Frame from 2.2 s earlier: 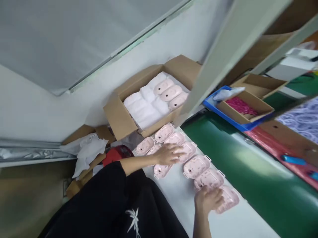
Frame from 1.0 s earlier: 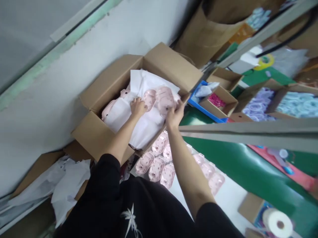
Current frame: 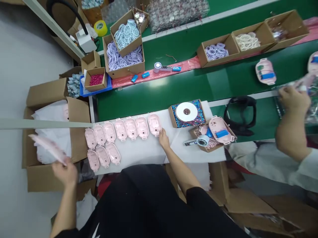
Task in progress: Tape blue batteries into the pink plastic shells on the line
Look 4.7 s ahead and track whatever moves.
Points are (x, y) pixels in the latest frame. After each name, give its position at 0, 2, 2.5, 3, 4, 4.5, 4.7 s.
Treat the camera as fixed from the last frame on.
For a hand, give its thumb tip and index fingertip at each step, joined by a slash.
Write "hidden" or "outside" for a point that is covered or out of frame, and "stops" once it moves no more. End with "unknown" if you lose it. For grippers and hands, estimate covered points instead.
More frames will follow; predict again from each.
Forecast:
pink plastic shell: (49, 148) (166, 125) stops
pink plastic shell: (66, 111) (66, 111) (71, 118) (118, 158) (121, 155) stops
white foam sheet: (52, 129) (55, 136) (69, 187) (79, 226) stops
pink plastic shell: hidden hidden (62, 156) (62, 156) (62, 156) (67, 152) (52, 153)
left hand: (70, 155)/(69, 156) (77, 149)/(75, 147) unknown

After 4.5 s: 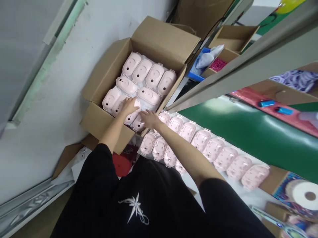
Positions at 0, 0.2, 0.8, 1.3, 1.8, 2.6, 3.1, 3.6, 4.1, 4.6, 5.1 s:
pink plastic shell: (131, 114) (127, 106) (117, 140) (199, 172) (196, 168) (208, 180) (200, 168) (199, 168) (200, 166) stops
pink plastic shell: (140, 122) (140, 121) (142, 127) (211, 180) (213, 177) (240, 205) (212, 185) (211, 183) (213, 176) stops
pink plastic shell: (111, 99) (111, 99) (111, 99) (111, 99) (111, 99) (111, 99) (111, 99) (111, 99) (112, 97) (110, 91) (207, 181)
pink plastic shell: (119, 106) (119, 106) (119, 106) (119, 106) (119, 106) (119, 106) (119, 106) (119, 106) (119, 106) (128, 106) (251, 211)
left hand: (138, 107)/(136, 98) (129, 101)/(126, 97) (111, 149)/(107, 138) (192, 183)/(195, 185) (191, 181)/(192, 181) (200, 177)/(198, 178) (205, 176)/(210, 171) (200, 184)/(204, 178) (114, 101)/(107, 96) (108, 98)/(103, 96) (194, 176)/(197, 176)
right hand: (143, 122)/(140, 113) (141, 115)/(141, 113) (149, 122)/(147, 121) (211, 195)/(207, 188) (205, 189)/(206, 180) (249, 224)/(240, 215) (222, 185)/(218, 177) (218, 183)/(215, 176) (144, 131)/(142, 129) (127, 106)/(134, 100) (247, 220)/(239, 212)

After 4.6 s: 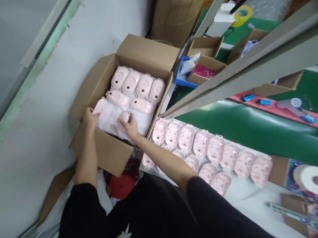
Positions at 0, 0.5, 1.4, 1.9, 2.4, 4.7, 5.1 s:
pink plastic shell: (100, 108) (224, 192) (262, 204) (246, 193) (245, 194) (240, 194) (240, 194)
pink plastic shell: (123, 122) (278, 219) outside (263, 207) (257, 202) (260, 205) (260, 205)
white tape roll: (309, 180) (309, 180) (309, 180) (309, 180) (309, 180) (224, 216) (237, 228)
left hand: (99, 116)/(93, 114) (208, 188)/(211, 188) (257, 214)/(252, 211) (249, 206)/(246, 198) (242, 203)/(243, 198) outside/(255, 235) outside
right hand: (121, 122)/(127, 114) (279, 232)/(266, 223) outside/(310, 235) (267, 199)/(257, 189) (252, 198)/(261, 195) outside outside/(317, 188)

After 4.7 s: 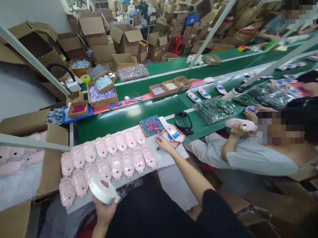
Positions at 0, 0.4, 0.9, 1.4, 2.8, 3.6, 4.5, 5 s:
white tape roll: (102, 188) (115, 186) (120, 179) (120, 183) (104, 173) (106, 175) (108, 177) (106, 174)
blue battery with wires: hidden hidden hidden (152, 125) hidden (111, 173) (106, 176) (116, 167)
blue battery with wires: hidden hidden hidden (155, 134) hidden (142, 153) (144, 149) (144, 149)
left hand: (115, 193)/(107, 184) (126, 189)/(119, 184) (130, 183)/(122, 177) (130, 184)/(122, 178) (107, 187)/(104, 175) (108, 191)/(105, 178) (103, 194)/(107, 182) (105, 187)/(109, 176)
right hand: (156, 141)/(154, 141) (155, 129)/(155, 130) (160, 115)/(161, 117) (151, 114)/(152, 116) unknown

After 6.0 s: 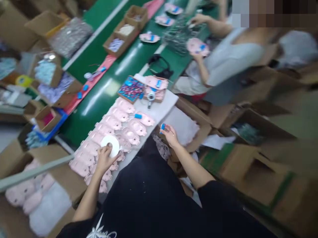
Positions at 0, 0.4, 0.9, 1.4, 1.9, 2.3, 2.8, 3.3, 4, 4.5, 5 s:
white tape roll: (110, 145) (106, 162) (107, 162) (113, 156) (117, 151) (116, 151) (96, 150) (107, 154) (117, 154) (116, 145) (118, 150)
blue battery with wires: (163, 127) (133, 129) stops
blue battery with wires: (138, 116) (138, 116) (138, 116) (138, 116) (132, 124) (125, 140) (132, 160) (130, 141) (127, 142) (144, 117) (142, 123)
left hand: (119, 154)/(114, 150) (115, 167)/(110, 164) (117, 166)/(111, 164) (123, 160)/(116, 157) (124, 158)/(120, 152) (122, 158)/(119, 151) (102, 160)/(97, 151) (104, 165)/(109, 157) (116, 163)/(121, 154) (119, 155)/(119, 146) (124, 159)/(122, 149)
right hand: (161, 127)/(164, 124) (139, 128)/(133, 128) (138, 128)/(133, 129) (138, 127)/(134, 126) (132, 128)/(131, 123) (125, 146)/(125, 138) (131, 164)/(131, 158) (128, 147)/(126, 138) (124, 145)/(124, 139) (146, 119)/(142, 116) (146, 119)/(141, 124)

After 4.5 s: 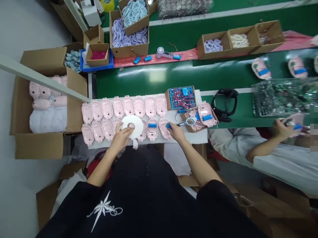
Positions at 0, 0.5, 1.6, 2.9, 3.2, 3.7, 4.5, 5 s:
pink plastic shell: (153, 129) (153, 129) (153, 129) (155, 129) (151, 88) (153, 74) (157, 75) (157, 75)
pink plastic shell: (165, 129) (165, 129) (165, 129) (163, 127) (161, 82) (163, 71) (166, 73) (166, 73)
white tape roll: (132, 126) (130, 132) (127, 131) (114, 127) (120, 126) (120, 126) (122, 124) (115, 129)
blue battery with wires: (152, 126) (152, 126) (152, 126) (156, 123) (151, 87) (154, 70) stops
blue battery with wires: (168, 126) (161, 127) (163, 126) hidden hidden (163, 68) (165, 69) (165, 69)
left hand: (127, 136)/(133, 130) (128, 142)/(133, 134) (129, 142)/(129, 133) (115, 136)/(116, 130) (121, 135)/(121, 128) (126, 133)/(122, 127) (122, 135)/(123, 127) (115, 139)/(116, 132)
right hand: (168, 129)/(167, 124) (167, 129)/(159, 126) (176, 111)/(179, 109) (156, 128)/(156, 122) (153, 93)/(153, 86) (153, 87)/(154, 82) (168, 120)/(169, 118) (169, 118)/(172, 118)

